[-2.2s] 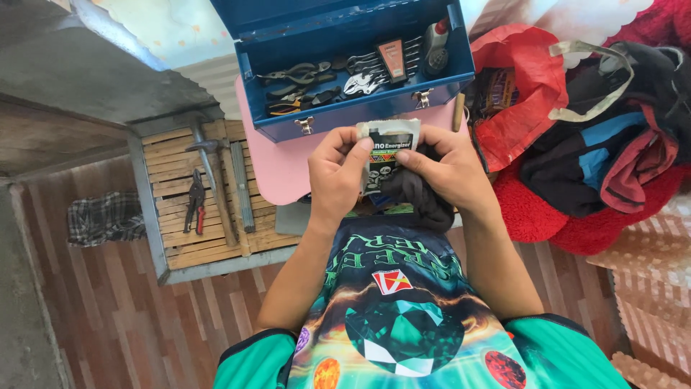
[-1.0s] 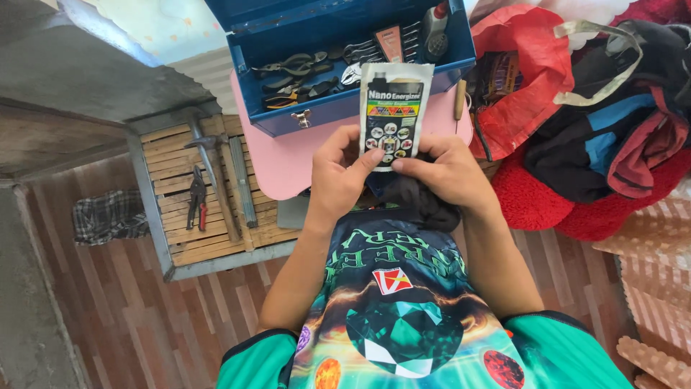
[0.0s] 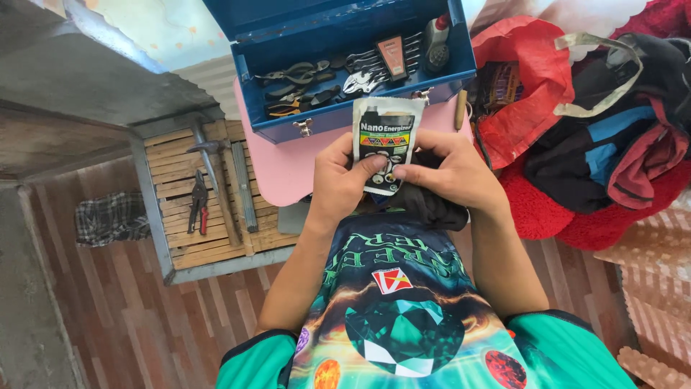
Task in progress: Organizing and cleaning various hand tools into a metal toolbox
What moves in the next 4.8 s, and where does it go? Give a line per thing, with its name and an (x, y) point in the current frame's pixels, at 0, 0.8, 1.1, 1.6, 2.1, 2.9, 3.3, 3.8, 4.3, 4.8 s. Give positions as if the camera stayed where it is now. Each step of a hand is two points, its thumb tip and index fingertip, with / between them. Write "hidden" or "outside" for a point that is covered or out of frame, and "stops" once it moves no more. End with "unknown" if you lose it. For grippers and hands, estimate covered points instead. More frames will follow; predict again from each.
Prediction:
Nano Energizer sachet: (385, 144) (392, 134) (389, 133) (400, 140) (406, 130) (406, 157) (390, 148) (392, 157) (408, 113) (431, 83)
dark gray cleaning cloth: (432, 203) (439, 201) (442, 198) (443, 196) (440, 192) (440, 199) (448, 196) (442, 191) (461, 144) (493, 90)
left hand: (383, 158)/(383, 141) (385, 161)/(383, 143) (382, 158)/(382, 136) (389, 164)/(387, 135) (383, 149)/(384, 140) (387, 159)/(380, 147) (373, 147)/(363, 130) (371, 165)/(364, 150) (377, 113)/(371, 81) (416, 77)/(419, 69)
right hand: (397, 177)/(389, 149) (411, 163)/(405, 143) (417, 163)/(411, 146) (417, 157)/(411, 133) (429, 150)/(434, 108) (419, 164)/(424, 147) (429, 152)/(425, 145) (425, 153)/(427, 151) (445, 103)/(440, 100) (496, 56)/(493, 53)

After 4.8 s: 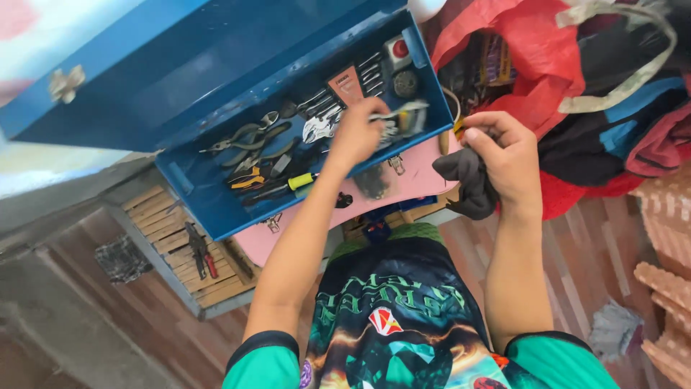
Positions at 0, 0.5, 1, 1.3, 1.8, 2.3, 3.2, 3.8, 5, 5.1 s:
Nano Energizer sachet: (399, 121) (394, 117) (391, 120) (388, 117) stops
dark gray cleaning cloth: (468, 182) (444, 164) (408, 175) (407, 171) (410, 172) (411, 171) (428, 159) (431, 186) (418, 237) (402, 267)
clear plastic bag of small parts: (373, 182) (373, 182) (373, 182) (373, 182) (373, 182) (373, 182) (373, 182) (373, 182) (371, 207) (362, 233)
left hand: (379, 121)/(382, 109) (377, 134)/(378, 111) (360, 133)/(375, 105) (352, 134)/(369, 105) (346, 146)/(365, 104) (346, 148)/(365, 123) (351, 141)/(353, 142) (436, 199)/(440, 188) (378, 228)/(373, 204) (374, 261)/(368, 229)
right hand: (472, 133)/(469, 122) (436, 127)/(432, 122) (396, 144)/(386, 133) (394, 139)/(384, 129) (399, 141)/(388, 131) (400, 141)/(389, 130) (435, 125)/(430, 112) (425, 156)/(439, 155) (442, 232)/(436, 215) (391, 274)/(407, 243)

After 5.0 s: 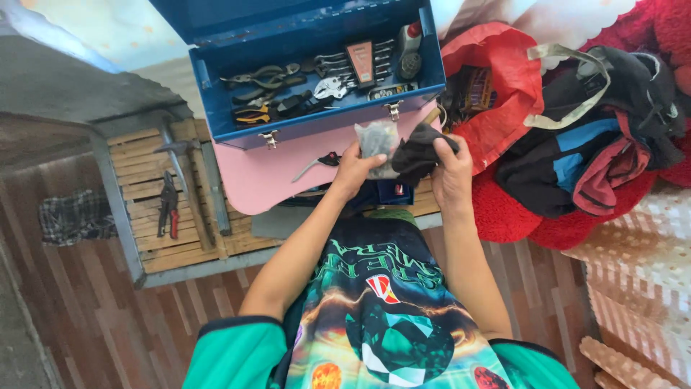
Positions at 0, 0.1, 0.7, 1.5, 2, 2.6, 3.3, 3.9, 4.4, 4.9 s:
dark gray cleaning cloth: (419, 153) (411, 146) (410, 130) (452, 125) (421, 158) (469, 130) (398, 174) (412, 164) (425, 171) (408, 162)
clear plastic bag of small parts: (378, 146) (374, 145) (351, 189) (362, 199) (350, 200) (315, 162) (319, 153) (346, 150) (337, 151) (338, 145)
left hand: (382, 160)/(379, 144) (380, 167)/(380, 140) (355, 191)/(360, 170) (360, 195)/(355, 180) (350, 196)/(350, 181) (303, 163)/(303, 142) (290, 160)/(301, 137) (327, 150)/(312, 137) (321, 145)/(329, 130) (349, 162)/(337, 135)
right hand: (440, 141)/(434, 136) (402, 149)/(418, 122) (411, 144)/(414, 124) (431, 132)/(431, 125) (380, 184)/(392, 145) (456, 137)/(459, 116) (404, 169)/(397, 147) (371, 180)/(381, 152) (397, 187)/(399, 166) (367, 184)/(381, 154)

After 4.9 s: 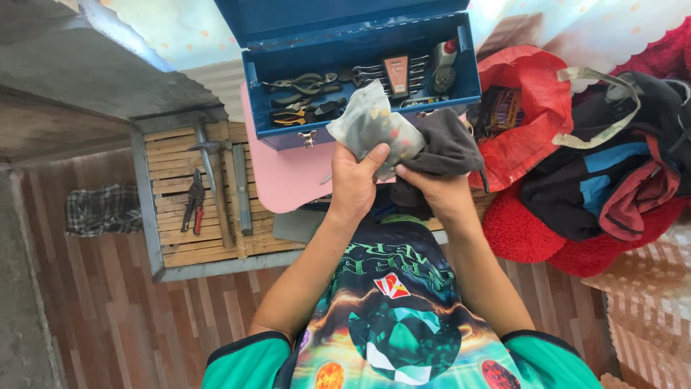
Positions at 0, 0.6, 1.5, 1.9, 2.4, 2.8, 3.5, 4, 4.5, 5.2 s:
dark gray cleaning cloth: (441, 149) (396, 138) (482, 66) (483, 60) (414, 98) (415, 113) (417, 131) (413, 122) (413, 108) (361, 97)
clear plastic bag of small parts: (377, 130) (402, 180) (442, 92) (438, 87) hidden hidden (411, 118) (413, 107) (409, 94) (403, 70)
left hand: (386, 145)/(375, 121) (400, 176)/(405, 154) (435, 93)/(444, 86) (422, 91)/(438, 74) (397, 139)/(394, 136) (386, 138)/(388, 138) (383, 132)/(393, 126) (382, 122)/(393, 119) (387, 125)/(395, 122) (356, 117)/(339, 116)
right hand: (400, 169)/(414, 142) (406, 146)/(406, 121) (483, 65)/(490, 60) (490, 58)/(492, 58) (432, 95)/(422, 91) (430, 112)/(423, 104) (430, 125)/(421, 127) (424, 121)/(405, 111) (430, 104)/(416, 98) (369, 111)/(366, 108)

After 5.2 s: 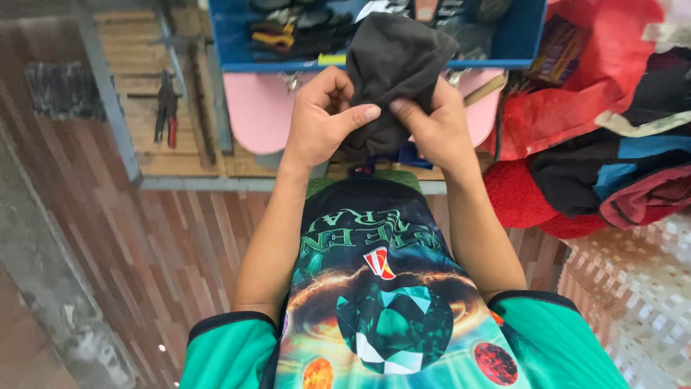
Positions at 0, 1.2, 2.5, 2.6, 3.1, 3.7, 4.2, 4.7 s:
dark gray cleaning cloth: (391, 76) (348, 194) (364, 187) (353, 176) (359, 124) (349, 199) (400, 285) (368, 373)
silver offset ring wrench: hidden (333, 119) (333, 119) (333, 119) (332, 115) (312, 155) (294, 210) (340, 280)
left hand: (377, 113)/(353, 104) (307, 198)/(301, 175) (356, 194)/(356, 176) (348, 190)/(341, 169) (328, 182)/(314, 161) (319, 185)/(317, 172) (294, 236)/(308, 229) (340, 344)/(311, 309)
right hand: (398, 99)/(395, 89) (364, 186)/(363, 174) (368, 179)/(372, 165) (349, 163)/(352, 139) (341, 136)/(341, 125) (342, 187)/(340, 174) (424, 293)/(430, 227) outside/(426, 286)

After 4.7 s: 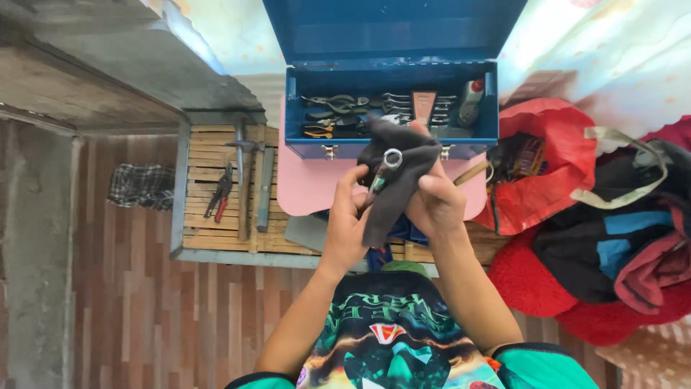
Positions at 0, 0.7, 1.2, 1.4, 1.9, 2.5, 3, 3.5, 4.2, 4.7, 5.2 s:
dark gray cleaning cloth: (397, 173) (449, 186) (436, 168) (443, 148) (415, 181) (437, 162) (463, 178) (462, 179) (465, 197) (474, 192) (475, 183)
silver offset ring wrench: (377, 184) (415, 163) (384, 146) (365, 151) (368, 149) (408, 160) (390, 165) (382, 170) (419, 185) (432, 190) (429, 197)
left hand: (380, 200)/(366, 169) (422, 178)/(421, 161) (397, 162)/(396, 150) (379, 165)/(375, 158) (381, 169)/(375, 171) (402, 179)/(394, 170) (395, 168)/(398, 162) (390, 175)/(394, 165) (422, 192)/(419, 189) (425, 191)/(437, 196) (421, 192)/(435, 197)
right hand: (423, 185)/(417, 123) (464, 197)/(449, 149) (486, 150)/(494, 134) (512, 141)/(525, 133) (410, 180)/(409, 164) (437, 147)/(440, 131) (452, 162)/(453, 158) (441, 171)/(449, 170) (432, 173)/(427, 154) (426, 177)/(426, 157) (449, 172)/(454, 157)

